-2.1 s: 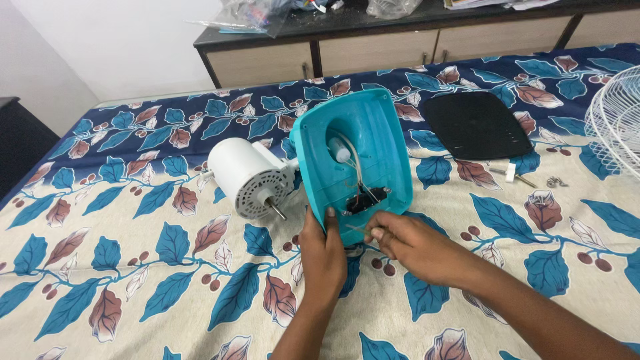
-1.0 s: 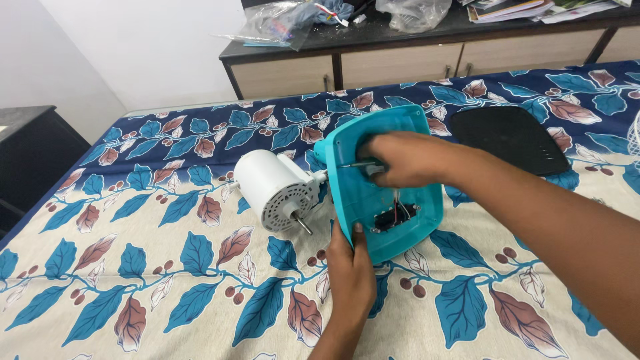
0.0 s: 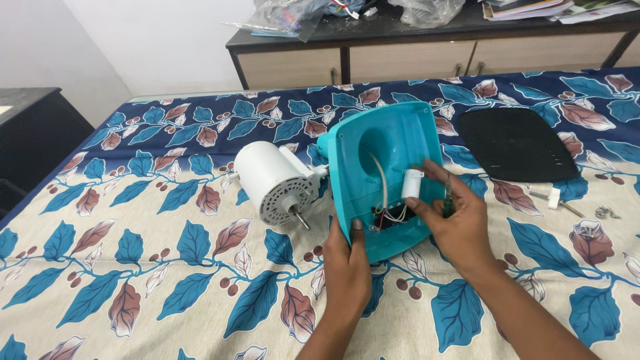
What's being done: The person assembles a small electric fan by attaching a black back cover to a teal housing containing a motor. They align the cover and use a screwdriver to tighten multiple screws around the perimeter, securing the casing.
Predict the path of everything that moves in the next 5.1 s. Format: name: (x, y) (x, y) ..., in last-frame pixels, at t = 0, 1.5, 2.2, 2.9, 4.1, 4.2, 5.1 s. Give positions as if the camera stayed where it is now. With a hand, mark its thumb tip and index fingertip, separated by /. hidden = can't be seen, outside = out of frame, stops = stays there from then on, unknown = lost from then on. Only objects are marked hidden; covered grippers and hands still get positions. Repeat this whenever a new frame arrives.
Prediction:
teal fan base housing: (384, 180) (394, 169) (397, 170) (402, 172) (402, 185) (405, 184) (566, 182)
green-handled screwdriver: (448, 200) (432, 220) (430, 217) (435, 194) (503, 194) (496, 188) (584, 180)
white cylindrical capacitor: (412, 184) (397, 193) (393, 184) (387, 169) (385, 175) stops
left hand: (357, 220)/(360, 209) (368, 222)/(364, 208) (378, 226)/(366, 210) (387, 228)/(371, 210) (360, 221)/(347, 207) (362, 222)/(348, 206) (505, 191)/(514, 183)
right hand: (408, 204)/(423, 164) (392, 213)/(401, 204) (402, 208)/(410, 201) (401, 189)/(416, 204) (500, 201)/(506, 177) (500, 197)/(503, 172) (575, 168)/(576, 156)

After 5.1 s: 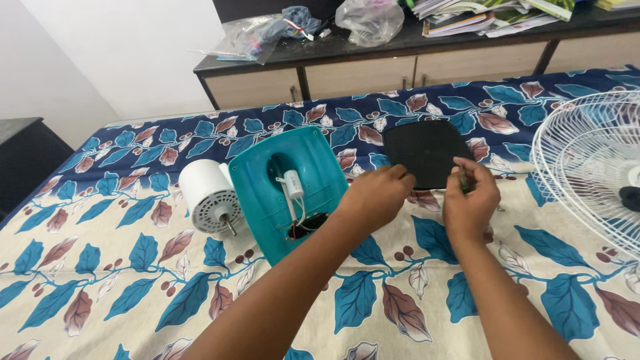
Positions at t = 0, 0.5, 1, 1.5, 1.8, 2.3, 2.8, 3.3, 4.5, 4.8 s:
teal fan base housing: (288, 190) (288, 190) (288, 190) (288, 190) (288, 190) (288, 190) (271, 195) (271, 193) (275, 186) (275, 187)
black vented cover: (428, 153) (427, 152) (444, 132) (398, 111) (359, 129) (332, 159) (295, 191) (302, 198) stops
green-handled screwdriver: (463, 180) (481, 184) (493, 183) (465, 178) (439, 181) (420, 188) (381, 215) (379, 217) (384, 208) (386, 208)
left hand: (398, 193)/(404, 186) (410, 193)/(408, 183) (421, 144)/(418, 133) (347, 79)/(350, 80) (282, 93)/(290, 96) (206, 191)/(184, 177) (290, 233)/(227, 200) (268, 227)/(236, 196) (276, 232)/(237, 198) (257, 230)/(239, 197)
right hand: (455, 170)/(456, 160) (477, 169)/(479, 157) (485, 168)/(494, 154) (452, 162)/(459, 148) (412, 171)/(406, 177) (389, 184)/(384, 187) (354, 216)/(357, 206) (355, 217)/(355, 210) (357, 209)/(359, 206) (359, 209)/(359, 206)

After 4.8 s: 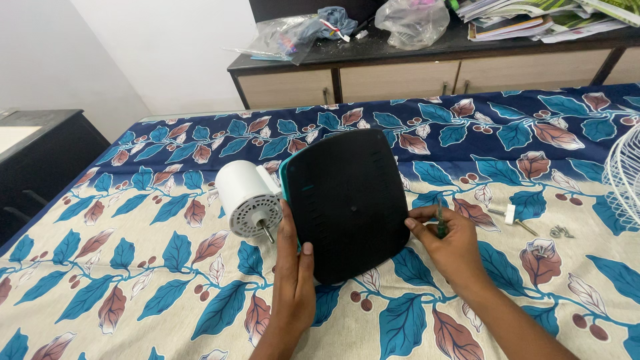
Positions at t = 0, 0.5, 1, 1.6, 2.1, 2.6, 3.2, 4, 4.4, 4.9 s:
teal fan base housing: (342, 204) (343, 205) (342, 205) (344, 204) (344, 203) (342, 203) (339, 205) (341, 167) (338, 190) (332, 193)
black vented cover: (346, 206) (345, 209) (344, 210) (345, 207) (347, 206) (346, 206) (341, 208) (356, 212) (361, 227) (357, 226)
green-handled screwdriver: (440, 224) (437, 224) (439, 225) (438, 225) (435, 225) (430, 223) (428, 226) (424, 223) (425, 225) (437, 206)
left hand: (304, 243)/(285, 205) (313, 241)/(285, 203) (344, 290)/(276, 205) (342, 283)/(279, 203) (340, 284)/(284, 201) (339, 283)/(286, 201) (332, 257)/(279, 202) (324, 250)/(298, 209) (354, 281)/(314, 220) (355, 266)/(316, 216)
right hand: (408, 224)/(408, 220) (407, 223)/(408, 218) (407, 224)/(407, 220) (406, 223)/(409, 210) (406, 225)/(406, 210) (403, 224)/(403, 207) (399, 229)/(398, 201) (399, 230)/(400, 211) (401, 229)/(399, 208) (411, 204)/(409, 178)

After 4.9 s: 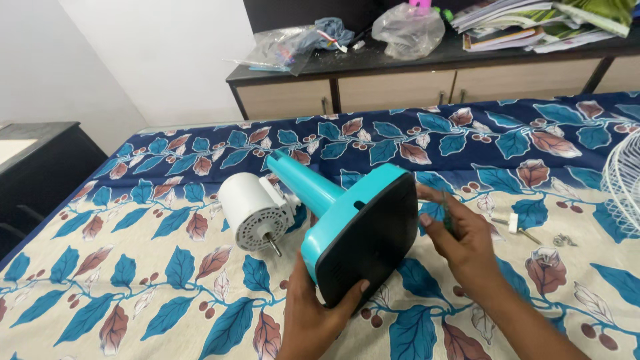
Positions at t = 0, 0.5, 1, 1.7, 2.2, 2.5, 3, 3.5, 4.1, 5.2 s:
teal fan base housing: (342, 208) (340, 208) (330, 187) (333, 226) (336, 240) (338, 237) (340, 232) (348, 231) (341, 234) (333, 235)
black vented cover: (369, 243) (370, 242) (361, 241) (317, 225) (332, 238) (342, 234) (344, 235) (351, 234) (343, 238) (335, 239)
green-handled screwdriver: (448, 220) (423, 165) (412, 165) (423, 221) (436, 273) (435, 268) (431, 263) (428, 262) (423, 263) (400, 178)
left hand: (368, 284)/(327, 233) (366, 284)/(326, 234) (351, 272)/(327, 235) (289, 243)/(286, 236) (275, 249)/(281, 238) (276, 249)/(292, 240) (283, 248)/(298, 243) (294, 251)/(303, 236) (284, 249)/(310, 244) (278, 253)/(308, 249)
right hand: (422, 219)/(418, 192) (388, 185)/(377, 163) (377, 181)/(374, 163) (398, 213)/(387, 206) (404, 264)/(407, 238) (407, 260)/(409, 230) (406, 258)/(408, 229) (409, 258)/(402, 238) (404, 264)/(396, 255) (372, 178)/(368, 168)

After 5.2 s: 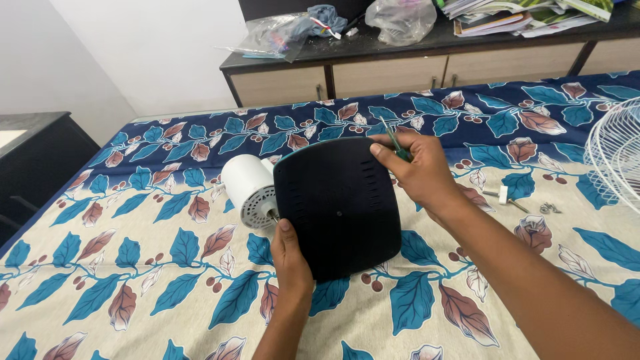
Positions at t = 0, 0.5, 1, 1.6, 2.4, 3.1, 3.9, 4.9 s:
teal fan base housing: (335, 205) (337, 207) (358, 202) (351, 203) (350, 202) (349, 192) (347, 179) (356, 185)
black vented cover: (337, 209) (339, 210) (364, 206) (356, 206) (356, 205) (341, 182) (351, 179) (360, 185)
green-handled screwdriver: (398, 148) (433, 157) (578, 224) (576, 228) (552, 233) (495, 264) (416, 264) (411, 262)
left hand: (283, 223)/(310, 222) (286, 220)/(307, 217) (318, 224)/(327, 218) (314, 229)/(328, 221) (324, 228)/(310, 219) (339, 229)/(338, 217) (351, 233)/(342, 213) (359, 233)/(350, 215)
right hand: (372, 148)/(367, 140) (408, 157)/(402, 151) (561, 233)/(563, 213) (541, 245)/(548, 229) (549, 240)/(542, 227) (463, 268)/(455, 257) (391, 267)/(388, 258) (387, 263)/(392, 257)

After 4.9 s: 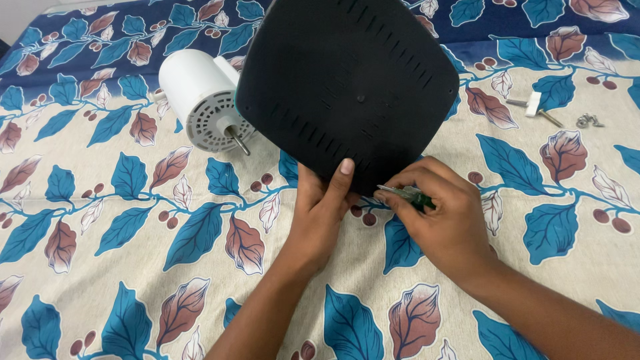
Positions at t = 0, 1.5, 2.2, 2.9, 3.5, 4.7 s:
green-handled screwdriver: (412, 196) (405, 197) (435, 217) (430, 216) (421, 217) (412, 218)
left hand: (346, 161)/(335, 137) (346, 162)/(329, 133) (341, 162)/(319, 133) (344, 162)/(317, 132) (348, 162)/(317, 132) (349, 162)/(323, 131)
right hand: (382, 198)/(389, 191) (382, 198)/(383, 188) (426, 223)/(422, 208) (421, 221)/(417, 204) (421, 228)/(428, 213) (412, 230)/(421, 215)

